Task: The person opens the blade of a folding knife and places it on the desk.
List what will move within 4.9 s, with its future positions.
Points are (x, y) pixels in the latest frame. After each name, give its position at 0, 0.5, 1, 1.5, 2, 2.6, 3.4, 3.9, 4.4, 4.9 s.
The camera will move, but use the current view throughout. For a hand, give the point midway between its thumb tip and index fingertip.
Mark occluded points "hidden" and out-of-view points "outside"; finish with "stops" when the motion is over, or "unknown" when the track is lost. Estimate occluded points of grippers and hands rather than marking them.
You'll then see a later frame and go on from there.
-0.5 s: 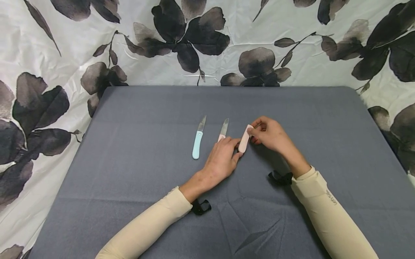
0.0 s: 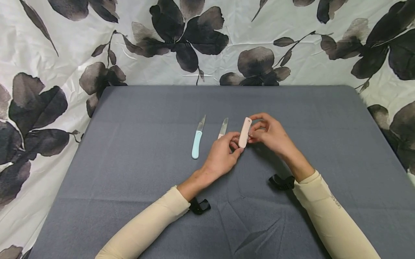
right hand: (254, 125) (253, 125) (253, 127) (254, 129) (253, 129) (252, 135) (259, 132) (263, 128) (265, 122) (264, 118)

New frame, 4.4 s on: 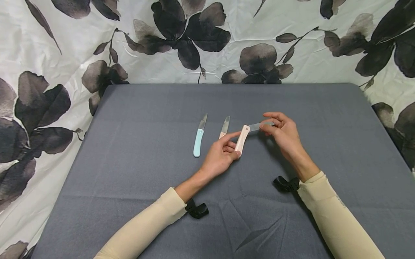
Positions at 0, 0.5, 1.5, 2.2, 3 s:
pink folding knife: (243, 136) (245, 135) (248, 136) (251, 136) (251, 138)
left hand: (246, 144) (247, 143) (251, 145) (254, 146) (254, 151)

